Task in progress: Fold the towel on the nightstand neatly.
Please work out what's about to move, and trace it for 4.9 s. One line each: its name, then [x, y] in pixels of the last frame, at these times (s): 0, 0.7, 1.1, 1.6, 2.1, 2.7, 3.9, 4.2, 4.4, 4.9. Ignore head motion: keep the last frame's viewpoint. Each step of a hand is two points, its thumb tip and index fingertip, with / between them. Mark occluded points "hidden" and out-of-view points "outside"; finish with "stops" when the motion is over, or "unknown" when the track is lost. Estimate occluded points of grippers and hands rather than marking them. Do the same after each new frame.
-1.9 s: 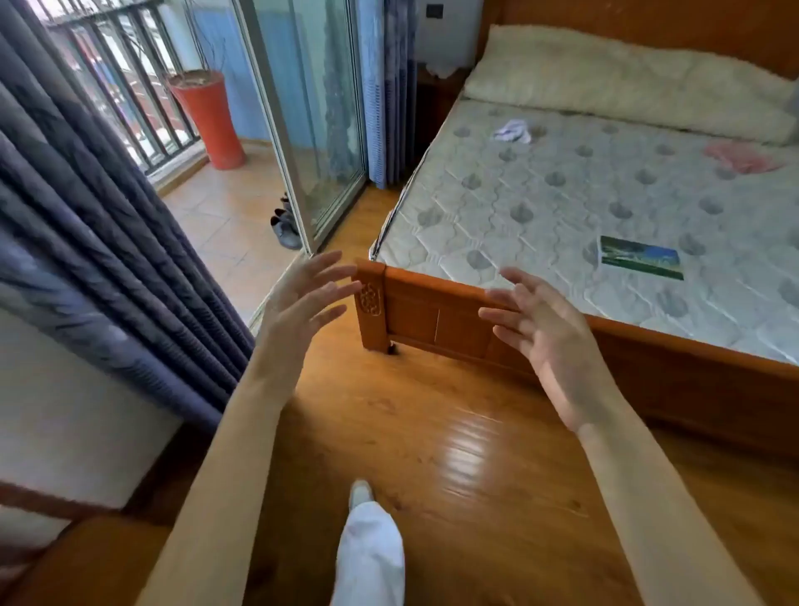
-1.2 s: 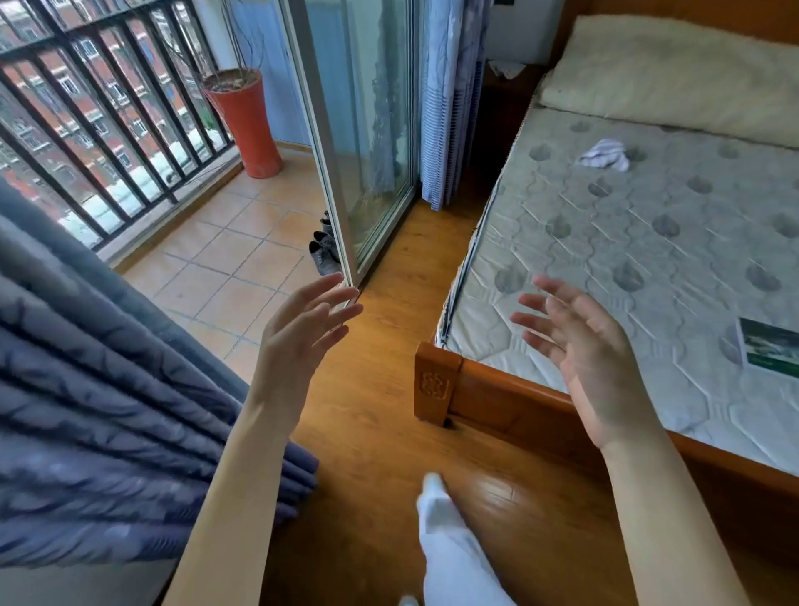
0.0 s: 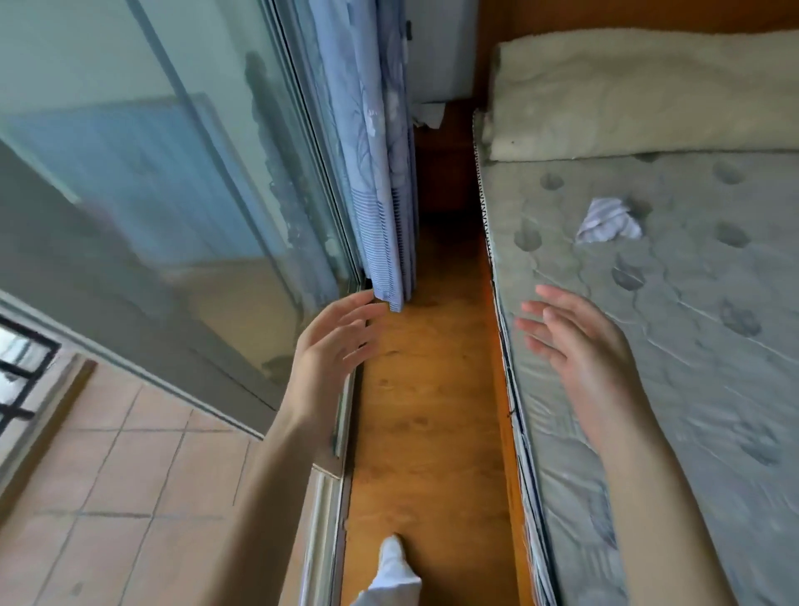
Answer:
left hand: [365, 327]/[381, 295] [416, 101]/[427, 92] [444, 47]/[448, 44] [438, 1]/outside outside [411, 34]/[414, 23] [399, 139]/[406, 130] [402, 133]/[406, 133] [402, 115]/[403, 125] [399, 103]/[401, 108]
right hand: [544, 306]/[533, 283] [522, 114]/[516, 98] [518, 51]/[515, 35] outside outside [446, 28]/[444, 24] [447, 122]/[444, 126] [448, 126]/[444, 126] [446, 118]/[443, 118] [442, 103]/[443, 101]

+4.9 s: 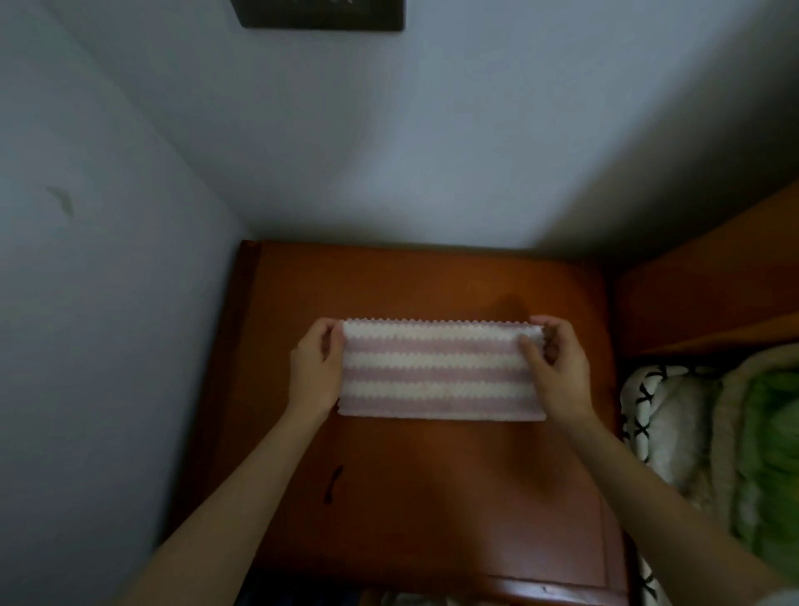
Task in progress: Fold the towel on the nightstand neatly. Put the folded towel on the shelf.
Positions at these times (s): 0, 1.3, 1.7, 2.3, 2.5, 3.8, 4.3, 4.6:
pink and white striped towel: [442, 370] [443, 365] [435, 367] [382, 358] [381, 359] [462, 482] hidden hidden
left hand: [341, 321]/[351, 332] [393, 355]/[379, 314] [503, 354]/[495, 335] [348, 350]/[344, 337] [347, 352]/[334, 325] [440, 443]/[435, 419] unknown
right hand: [522, 334]/[528, 317] [534, 367]/[560, 345] [507, 387]/[519, 384] [347, 429]/[344, 373] [361, 412]/[356, 368] [484, 477]/[484, 442] unknown

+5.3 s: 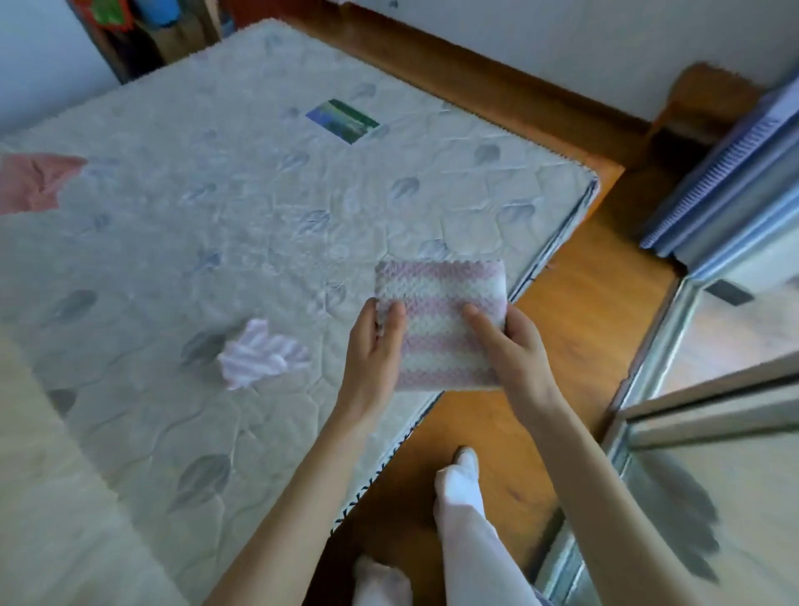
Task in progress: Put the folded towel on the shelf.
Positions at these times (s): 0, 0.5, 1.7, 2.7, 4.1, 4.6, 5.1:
pink and white striped towel: [441, 325] [666, 188] outside outside outside outside outside
left hand: [403, 303]/[416, 310] [665, 133]/[671, 144] outside outside outside outside outside
right hand: [464, 304]/[456, 317] [707, 162]/[683, 173] outside outside outside outside outside

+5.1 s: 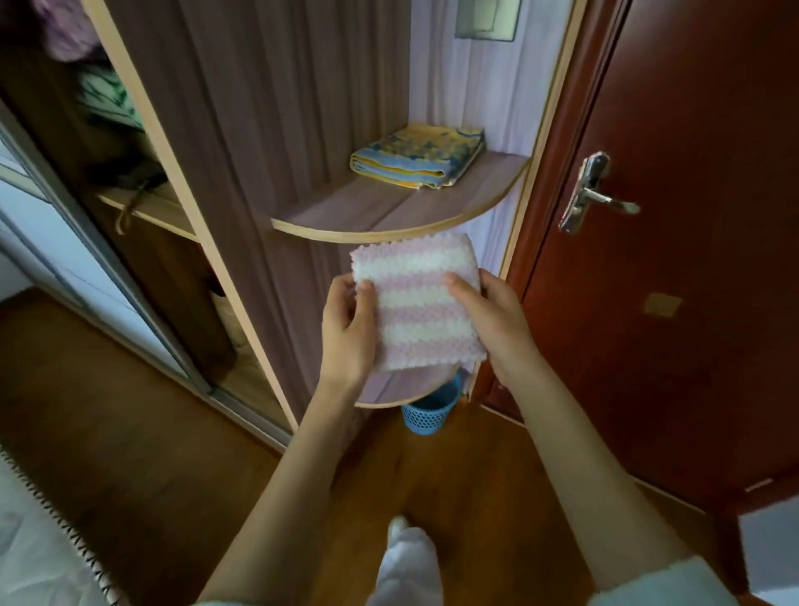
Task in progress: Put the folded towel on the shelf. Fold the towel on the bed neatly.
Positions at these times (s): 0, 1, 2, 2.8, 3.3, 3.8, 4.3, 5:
pink and white striped towel: [418, 302] [402, 212] [395, 197] hidden hidden hidden hidden hidden
left hand: [367, 276]/[379, 288] [371, 192]/[361, 183] [358, 183]/[349, 180] unknown
right hand: [443, 275]/[437, 280] [414, 191]/[434, 167] [404, 174]/[398, 170] outside unknown

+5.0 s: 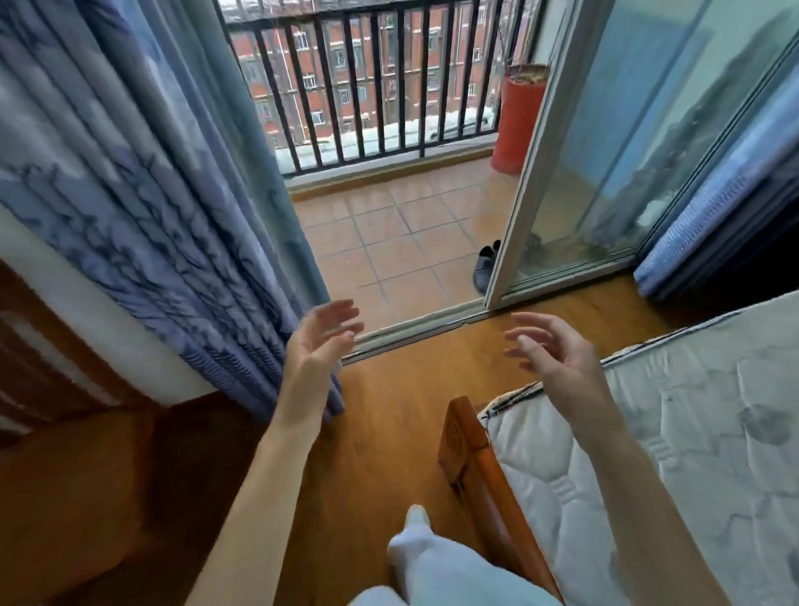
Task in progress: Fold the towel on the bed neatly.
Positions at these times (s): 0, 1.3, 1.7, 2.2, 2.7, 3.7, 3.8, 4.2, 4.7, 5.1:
left hand: [359, 332]/[361, 301] [727, 121]/[744, 119] outside outside outside outside outside outside outside outside
right hand: [519, 332]/[509, 314] [788, 157]/[793, 142] outside outside outside outside outside outside outside outside

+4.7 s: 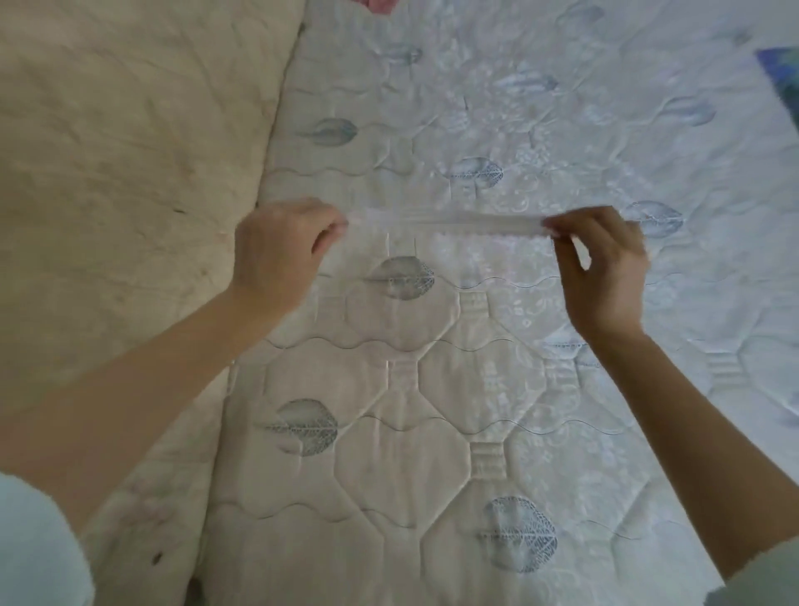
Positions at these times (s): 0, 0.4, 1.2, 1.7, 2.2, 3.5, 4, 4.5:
lilac and white striped towel: [447, 224] [434, 387] [433, 370] [434, 367] [429, 371] [390, 367] [389, 366] [391, 394]
left hand: [342, 220]/[336, 222] [362, 471]/[368, 468] [367, 341]/[370, 347] [418, 359]/[412, 340] [375, 368]/[357, 337] [363, 362]/[355, 328] [386, 375]/[370, 345] [380, 364]/[367, 372]
right hand: [565, 226]/[550, 221] [509, 450]/[502, 448] [507, 342]/[508, 330] [424, 359]/[426, 341] [475, 368]/[496, 336] [365, 406]/[377, 374] [394, 369]/[408, 343] [410, 376]/[417, 372]

